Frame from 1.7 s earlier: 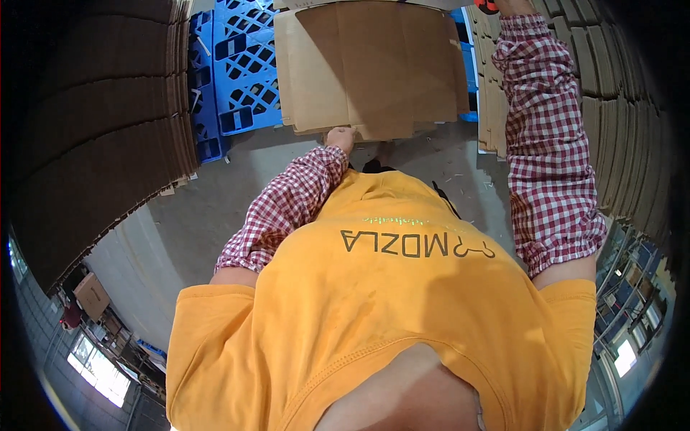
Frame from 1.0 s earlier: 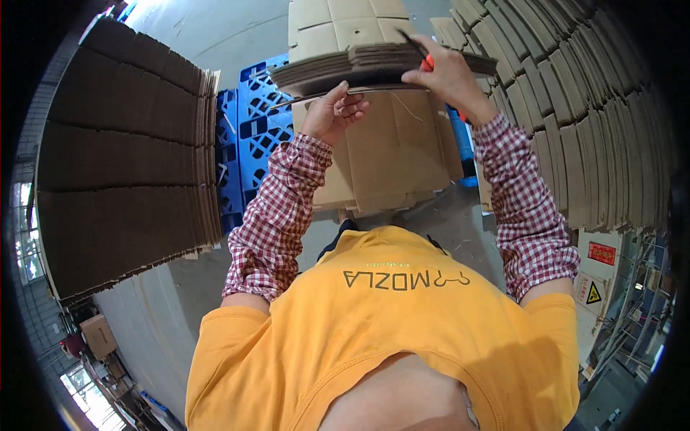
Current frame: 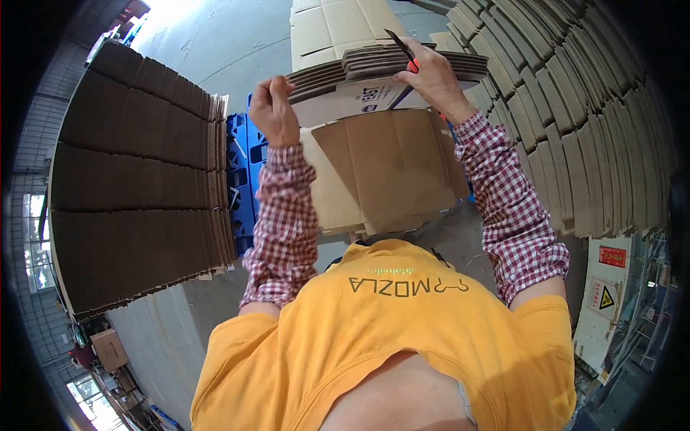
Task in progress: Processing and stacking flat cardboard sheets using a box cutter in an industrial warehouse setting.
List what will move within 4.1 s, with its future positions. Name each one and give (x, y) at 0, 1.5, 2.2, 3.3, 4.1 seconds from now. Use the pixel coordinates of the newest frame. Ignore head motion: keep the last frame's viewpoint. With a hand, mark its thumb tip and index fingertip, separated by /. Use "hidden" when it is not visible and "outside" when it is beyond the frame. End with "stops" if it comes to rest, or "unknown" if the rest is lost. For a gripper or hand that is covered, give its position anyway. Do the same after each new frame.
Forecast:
orange and black box cutter: (412, 65) (482, 180) (515, 202) (452, 279) (484, 289)
bundle of flat cardboard sheets: (372, 73) (373, 107) (388, 84) (359, 85) (390, 78)
left hand: (290, 77)/(288, 78) (318, 168)/(325, 176) (359, 99)/(353, 85) (348, 35)/(350, 42) (352, 96)/(368, 102)
right hand: (398, 74)/(402, 38) (471, 158)/(469, 163) (488, 198)/(509, 171) (427, 256)/(465, 241) (474, 264)/(509, 265)

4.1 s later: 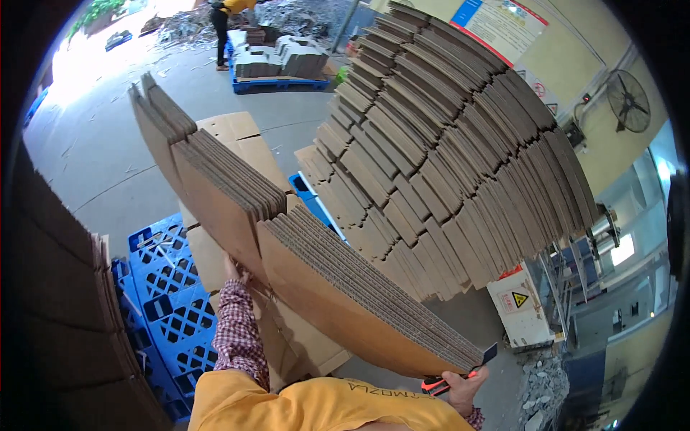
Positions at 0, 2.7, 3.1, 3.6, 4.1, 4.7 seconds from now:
orange and black box cutter: (455, 377) (564, 357) (577, 377) hidden (575, 378) (559, 230)
bundle of flat cardboard sheets: (275, 237) (562, 346) (535, 416) hidden hidden (577, 268)
right hand: (442, 371)/(457, 353) (584, 346)/(586, 331) (595, 368)/(593, 351) unknown

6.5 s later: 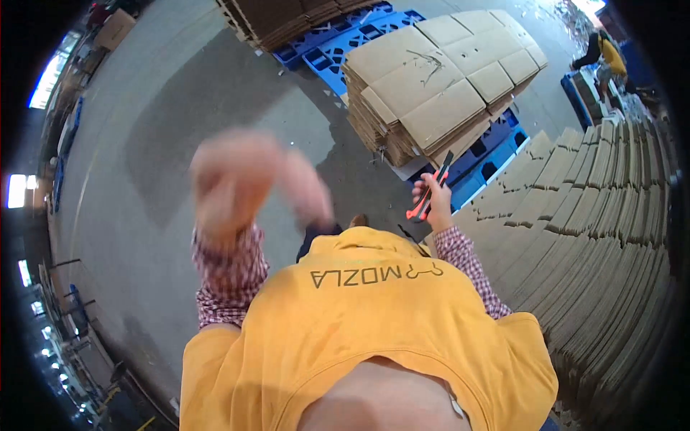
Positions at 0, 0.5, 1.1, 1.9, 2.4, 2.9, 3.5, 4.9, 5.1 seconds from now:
orange and black box cutter: (429, 194) (432, 166) (449, 159) (491, 115) (482, 107) (489, 89) (489, 100) (429, 13) (426, 5)
flat cardboard sheet with two holes: (447, 67) (445, 76) (441, 73) (441, 59) (435, 61) (436, 37) (441, 41) (453, 32) (454, 32)
left hand: (246, 194)/(289, 174) (354, 74)/(347, 67) (358, 66)/(349, 68) (371, 19)/(375, 19) (375, 9)/(385, 1) (386, 2)/outside (382, 19)/(388, 7) outside outside
right hand: (428, 175)/(425, 176) (431, 155)/(431, 160) (450, 144)/(451, 150) (493, 102)/(492, 107) (485, 93)/(484, 99) (494, 76)/(494, 80) (492, 86)/(493, 92) (446, 5)/(438, 9) outside/(431, 0)

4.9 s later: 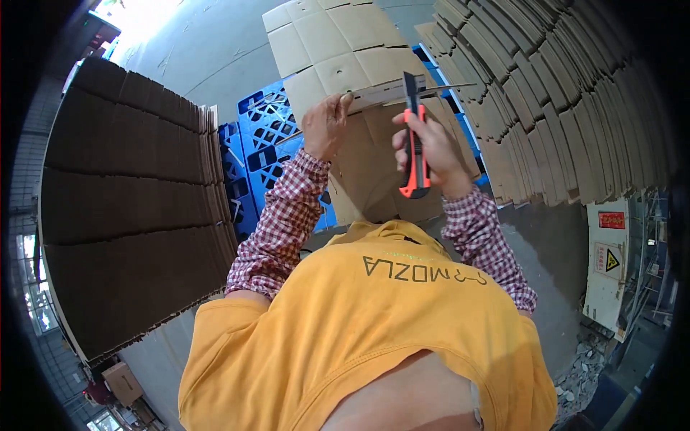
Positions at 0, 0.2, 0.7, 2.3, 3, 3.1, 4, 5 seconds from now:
orange and black box cutter: (415, 140) (392, 133) (378, 133) (379, 139) (378, 146) (385, 141) (443, 111) (446, 183)
flat cardboard sheet with two holes: (361, 92) (360, 88) (357, 85) (352, 85) (353, 86) (354, 86) (378, 95) (391, 152)
flat brown cardboard sheet: (377, 162) (377, 162) (377, 162) (377, 162) (377, 162) (377, 162) (377, 162) (399, 210)
left hand: (350, 98)/(342, 108) (350, 94)/(342, 106) (354, 90)/(347, 104) (363, 93)/(358, 101) (365, 94)/(358, 103) (366, 94)/(360, 102) (373, 112)/(376, 105) (407, 227)/(405, 228)
right hand: (416, 114)/(403, 120) (385, 106)/(377, 116) (374, 104)/(365, 114) (374, 109)/(365, 121) (373, 117)/(364, 131) unknown

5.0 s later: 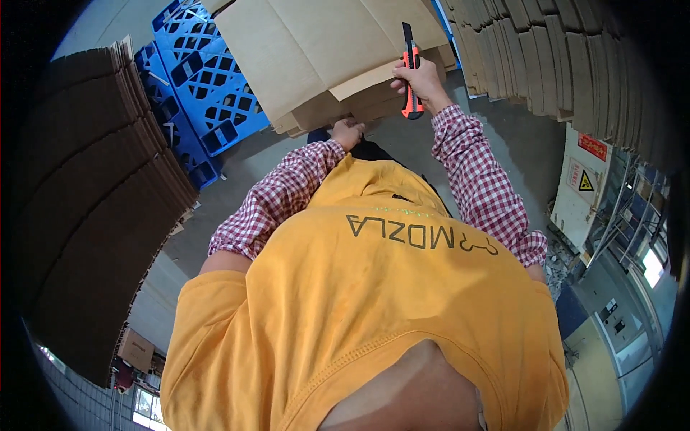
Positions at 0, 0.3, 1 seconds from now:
orange and black box cutter: (412, 75) (412, 71) (438, 73)
flat brown cardboard sheet: (350, 106) (346, 98) (348, 88)
left hand: (362, 123)/(359, 123) (360, 108)/(362, 119) (325, 69)/(346, 62)
right hand: (393, 68)/(395, 66) (392, 63)/(395, 61) (413, 60)/(416, 59)

